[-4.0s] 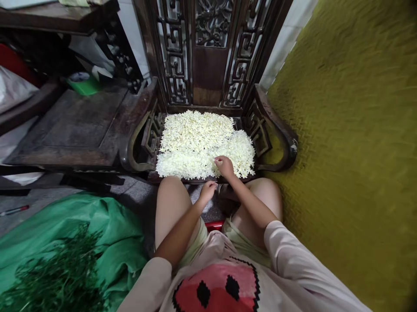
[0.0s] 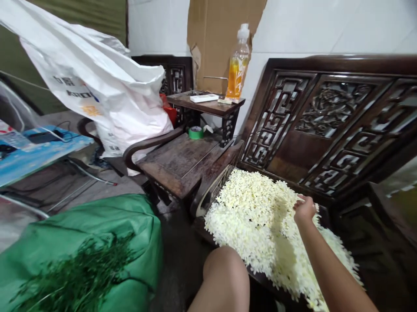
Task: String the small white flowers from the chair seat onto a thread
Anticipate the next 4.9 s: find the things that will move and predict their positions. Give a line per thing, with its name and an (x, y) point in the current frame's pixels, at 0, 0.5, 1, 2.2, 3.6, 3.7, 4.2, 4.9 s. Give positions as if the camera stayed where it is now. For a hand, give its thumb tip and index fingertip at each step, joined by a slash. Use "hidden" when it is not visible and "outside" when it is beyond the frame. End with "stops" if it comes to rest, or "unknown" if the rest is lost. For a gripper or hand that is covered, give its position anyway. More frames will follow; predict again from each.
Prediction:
handful of small white flowers: (301, 202) (316, 260) outside outside outside outside outside outside
right hand: (307, 200)/(300, 199) (328, 250)/(312, 248) (291, 299)/outside outside outside outside outside outside

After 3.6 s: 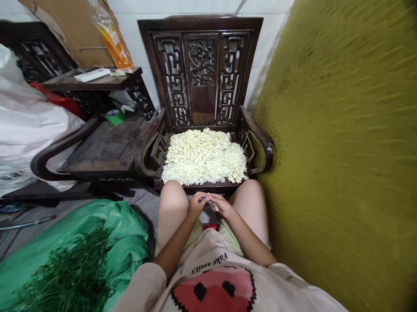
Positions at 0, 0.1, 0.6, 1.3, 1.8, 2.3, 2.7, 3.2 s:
handful of small white flowers: (216, 206) (216, 207) (214, 201) (213, 201) (213, 200) (210, 194) (208, 196) (208, 197)

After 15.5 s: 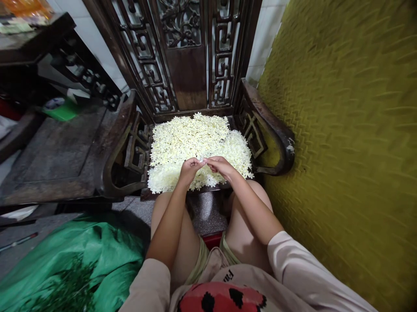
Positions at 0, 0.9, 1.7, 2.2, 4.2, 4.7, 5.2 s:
left hand: (207, 163)/(200, 166) (192, 155)/(189, 163) (205, 162)/(203, 159) (203, 162)/(202, 163) (202, 160)/(199, 155) (202, 159)/(199, 155) (207, 163)/(203, 161)
right hand: (204, 159)/(209, 167) (211, 152)/(216, 156) (204, 159)/(205, 161) (203, 158)/(205, 160) (202, 159)/(202, 161) (202, 160)/(203, 161) (204, 158)/(206, 159)

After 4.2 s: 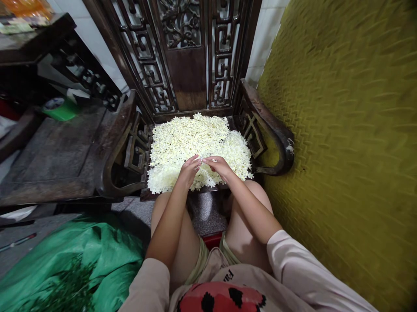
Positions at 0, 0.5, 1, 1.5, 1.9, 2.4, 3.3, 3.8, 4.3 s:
handful of small white flowers: (213, 162) (213, 162) (213, 163) (213, 160) (214, 159) (214, 160) (215, 161) (213, 195) (216, 217)
left hand: (202, 160)/(199, 155) (202, 159)/(199, 156) (207, 163)/(203, 161) (202, 158)/(200, 161) (204, 159)/(199, 161) (203, 159)/(201, 161) (187, 158)/(184, 158) (205, 195)/(204, 187) (213, 214)/(215, 212)
right hand: (202, 159)/(202, 161) (202, 160)/(203, 161) (204, 158)/(206, 160) (204, 158)/(203, 157) (203, 158)/(204, 159) (203, 158)/(204, 160) (214, 151)/(210, 154) (212, 179)/(203, 189) (211, 199)/(207, 210)

